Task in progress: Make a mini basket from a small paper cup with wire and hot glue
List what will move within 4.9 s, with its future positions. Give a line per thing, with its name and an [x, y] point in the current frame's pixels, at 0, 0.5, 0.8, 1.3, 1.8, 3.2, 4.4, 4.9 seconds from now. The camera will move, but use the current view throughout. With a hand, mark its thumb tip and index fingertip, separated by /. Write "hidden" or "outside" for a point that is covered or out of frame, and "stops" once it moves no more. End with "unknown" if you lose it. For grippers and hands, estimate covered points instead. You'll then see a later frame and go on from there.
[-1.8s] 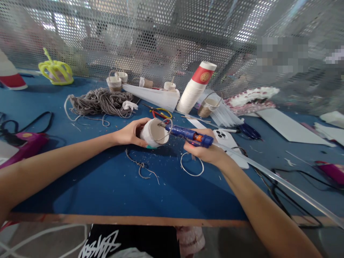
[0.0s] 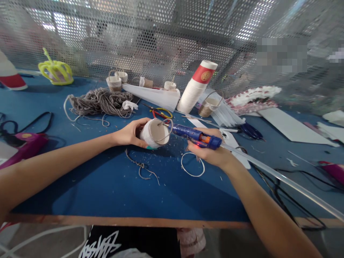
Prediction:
blue hot glue gun with long glue stick: [196, 135] [194, 136] [195, 136] [193, 136] [193, 137] [195, 138] [207, 132] [179, 139]
left hand: [148, 149]/[157, 125] [149, 149]/[158, 125] [149, 149]/[157, 125] [149, 149]/[158, 126] [148, 150]/[158, 126] [149, 150]/[158, 126] [149, 148]/[157, 124] [150, 143]/[153, 120]
right hand: [188, 144]/[194, 145] [188, 145]/[195, 147] [189, 144]/[195, 147] [188, 146]/[195, 148] [189, 147]/[195, 148] [189, 146]/[196, 148] [198, 139]/[206, 142] [186, 144]/[187, 132]

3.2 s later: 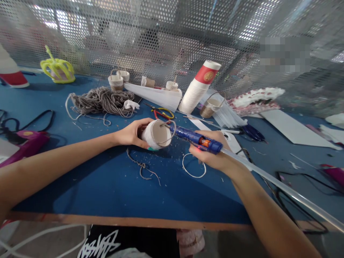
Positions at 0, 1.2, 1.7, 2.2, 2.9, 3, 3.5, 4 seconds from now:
white paper cup basket with wire handle: [157, 135] [157, 133] [156, 127] [157, 131] stops
blue hot glue gun with long glue stick: [197, 139] [210, 133] [180, 140] [183, 143] stops
left hand: [150, 150]/[160, 126] [151, 148]/[158, 124] [152, 143]/[155, 120] [151, 146]/[158, 122] [150, 147]/[157, 125] [150, 147]/[158, 126] [150, 146]/[159, 121] [150, 146]/[159, 120]
right hand: [191, 147]/[198, 149] [200, 140]/[208, 143] [188, 145]/[189, 132] [162, 115]/[156, 113] [161, 112]/[165, 121] [161, 112]/[166, 122] [163, 113]/[168, 123] [163, 112]/[165, 120]

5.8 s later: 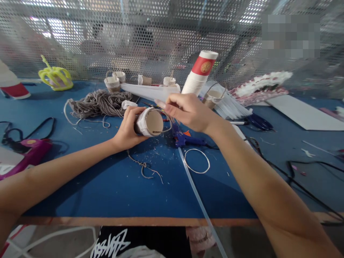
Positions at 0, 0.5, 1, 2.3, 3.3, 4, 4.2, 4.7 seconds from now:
white paper cup basket with wire handle: [150, 123] [150, 124] [150, 124] [152, 128] [153, 129] [149, 125] [147, 125] [148, 122]
blue hot glue gun with long glue stick: [181, 138] [181, 138] [181, 138] [181, 138] [181, 138] [181, 138] [182, 138] [183, 129]
left hand: [152, 135]/[148, 111] [153, 135]/[149, 112] [153, 135]/[149, 113] [151, 146]/[155, 117] [151, 146]/[156, 119] [147, 137]/[154, 117] [143, 131]/[154, 116] [143, 134]/[151, 113]
right hand: [160, 105]/[169, 114] [152, 106]/[158, 122] [153, 106]/[156, 122] [157, 109]/[151, 109] [157, 109]/[152, 113] [199, 147]/[189, 132] [194, 145]/[188, 136] [192, 132]/[187, 128]

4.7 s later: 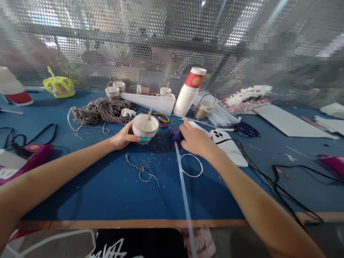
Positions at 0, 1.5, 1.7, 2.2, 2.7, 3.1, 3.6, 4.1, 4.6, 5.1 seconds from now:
white paper cup basket with wire handle: [145, 128] [147, 135] stops
blue hot glue gun with long glue stick: [176, 135] [181, 132] [181, 133] [182, 132] [183, 133] [184, 133] [183, 134] [182, 135] [185, 134] [185, 135]
left hand: [141, 139]/[148, 120] [142, 144]/[151, 130] stops
right hand: [186, 138]/[181, 134] [184, 136]/[190, 136] [184, 136]/[190, 136] [185, 136]/[191, 137] [184, 136]/[191, 136] [185, 137]/[189, 137] stops

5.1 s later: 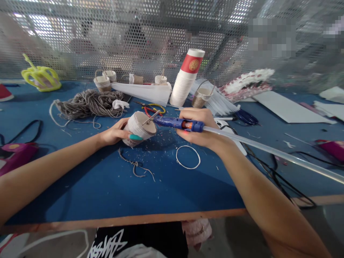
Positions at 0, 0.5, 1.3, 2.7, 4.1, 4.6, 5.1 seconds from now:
blue hot glue gun with long glue stick: [178, 123] [181, 122] [178, 124] [179, 123] [178, 124] [186, 123] [177, 125]
right hand: [180, 127]/[185, 128] [181, 126]/[186, 128] [181, 127]/[186, 128] [181, 126]/[185, 127] [181, 127]/[185, 127] [184, 127]/[192, 128] [179, 128]/[183, 129]

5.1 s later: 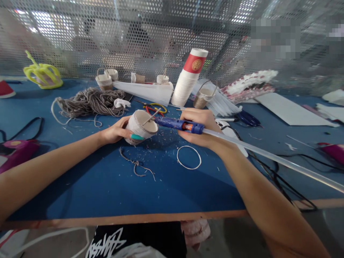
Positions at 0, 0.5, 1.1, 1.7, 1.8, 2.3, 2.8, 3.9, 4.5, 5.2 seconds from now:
blue hot glue gun with long glue stick: [178, 125] [183, 123] [179, 124] [182, 124] [182, 124] [178, 125] [186, 123] [179, 126] [190, 124] [180, 125]

